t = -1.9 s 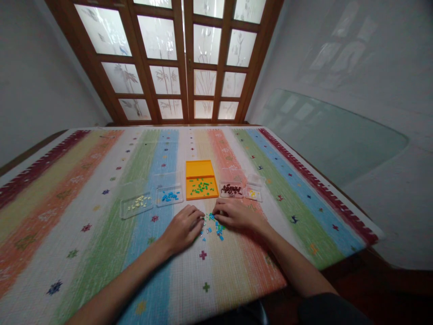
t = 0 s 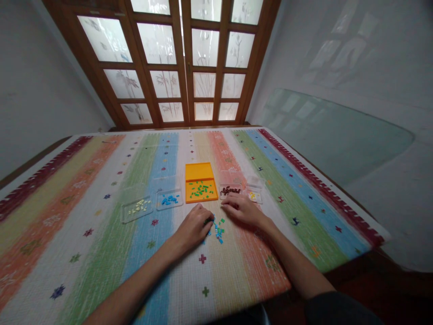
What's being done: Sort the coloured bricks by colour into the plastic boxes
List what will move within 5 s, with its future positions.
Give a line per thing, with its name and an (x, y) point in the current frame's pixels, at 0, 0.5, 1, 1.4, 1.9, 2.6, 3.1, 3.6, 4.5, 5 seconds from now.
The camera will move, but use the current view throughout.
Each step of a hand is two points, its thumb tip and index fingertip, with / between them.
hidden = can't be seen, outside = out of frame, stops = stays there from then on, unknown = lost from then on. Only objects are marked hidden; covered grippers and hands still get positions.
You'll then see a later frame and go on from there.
small green brick: hidden hidden hidden hidden hidden hidden hidden hidden (204, 202) (207, 186)
left hand: (211, 222)/(215, 223) (213, 222)/(217, 223) (208, 217)/(210, 220) (172, 196)/(172, 197) (166, 194)/(168, 196) (166, 193)/(172, 189) (188, 221)/(190, 223) (187, 221)/(189, 223) stops
right hand: (224, 206)/(222, 208) (225, 205)/(223, 208) (226, 205)/(224, 208) (226, 206)/(224, 209) (227, 206)/(225, 209) (224, 208)/(222, 211) (207, 225)/(204, 222) (205, 221)/(204, 222) (212, 212)/(205, 213) (211, 189)/(206, 190)

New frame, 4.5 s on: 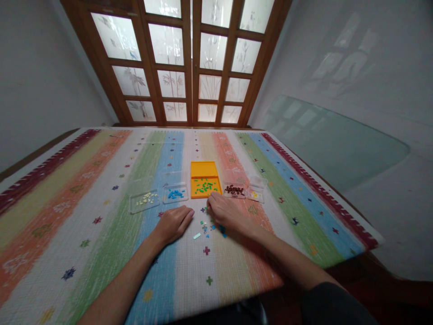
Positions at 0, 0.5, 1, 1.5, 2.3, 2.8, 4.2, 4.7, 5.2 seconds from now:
small green brick: (208, 199) (211, 184) (210, 183) hidden hidden hidden hidden hidden hidden
left hand: (192, 214)/(192, 218) (192, 214)/(192, 219) (193, 214)/(192, 219) (193, 214)/(190, 221) (189, 212)/(193, 203) (190, 212)/(195, 204) (188, 211)/(189, 217) (189, 210)/(193, 200) (191, 213)/(196, 204)
right hand: (215, 209)/(208, 209) (215, 187)/(210, 188) (214, 186)/(209, 186) (215, 203)/(214, 205) (208, 216)/(204, 215) (207, 215)/(204, 214) (213, 201)/(209, 201) (213, 212)/(208, 212) (210, 209)/(207, 210)

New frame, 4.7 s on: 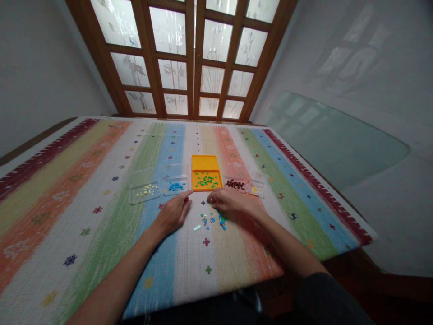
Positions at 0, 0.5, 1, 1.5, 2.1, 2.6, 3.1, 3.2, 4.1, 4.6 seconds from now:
small green brick: hidden (207, 201) (199, 179) (196, 179) hidden hidden hidden hidden hidden hidden
small green brick: hidden hidden hidden hidden hidden hidden (198, 210) (199, 204) (201, 177) (197, 177)
left hand: (189, 203)/(194, 192) (191, 205)/(197, 197) (191, 204)/(196, 199) (191, 205)/(196, 199) (191, 205)/(196, 200) (191, 205)/(197, 199) (192, 205)/(196, 202) (192, 205)/(197, 202) (192, 206)/(196, 205) (193, 206)/(196, 206)
right hand: (213, 205)/(208, 205) (210, 202)/(207, 203) (201, 180)/(198, 182) (201, 178)/(194, 179) (214, 213)/(209, 217) (206, 214)/(203, 216) (204, 213)/(200, 211) (204, 206)/(200, 203) (202, 180)/(200, 178) (200, 179)/(194, 177)

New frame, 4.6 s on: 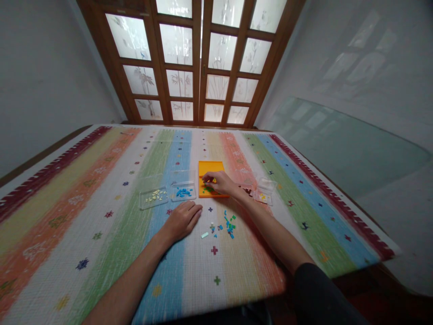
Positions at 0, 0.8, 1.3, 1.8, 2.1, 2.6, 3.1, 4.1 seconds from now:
long pale green brick: (205, 235) (205, 235) (205, 235) (203, 235) (212, 194) (209, 190) stops
left hand: (200, 212)/(203, 212) (200, 212)/(203, 212) (201, 211)/(197, 218) (193, 207)/(200, 201) (196, 210)/(202, 205) (196, 210)/(201, 208) (195, 209)/(202, 199) (198, 210)/(203, 201)
right hand: (207, 185)/(201, 183) (209, 186)/(203, 185) (216, 226)/(209, 228) (206, 235)/(203, 233) (213, 200)/(211, 199) (212, 191)/(209, 192) (231, 208)/(228, 207) (231, 208)/(229, 209)

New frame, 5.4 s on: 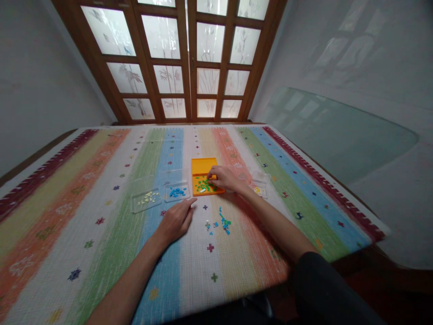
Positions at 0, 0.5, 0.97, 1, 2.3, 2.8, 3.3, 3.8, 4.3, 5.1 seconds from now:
right hand: (210, 182)/(207, 181) (219, 184)/(212, 184) (223, 211)/(218, 211) (223, 211)/(218, 211) (201, 193)/(197, 194) (187, 190)/(183, 190) (199, 187)/(193, 188) (226, 216)/(219, 216) (226, 216)/(223, 218) (234, 219)/(232, 219)

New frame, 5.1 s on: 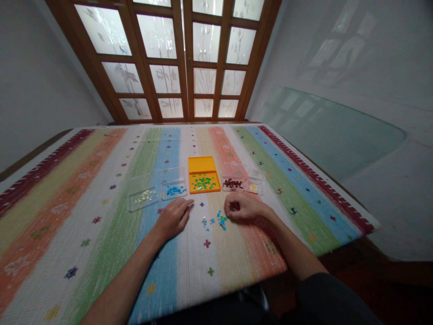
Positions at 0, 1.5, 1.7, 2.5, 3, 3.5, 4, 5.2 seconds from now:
right hand: (230, 216)/(228, 216) (227, 214)/(224, 216) (226, 219)/(222, 221) (228, 204)/(225, 206) (227, 211)/(225, 212) (226, 211)/(220, 208) (223, 209)/(222, 210) (231, 204)/(226, 203)

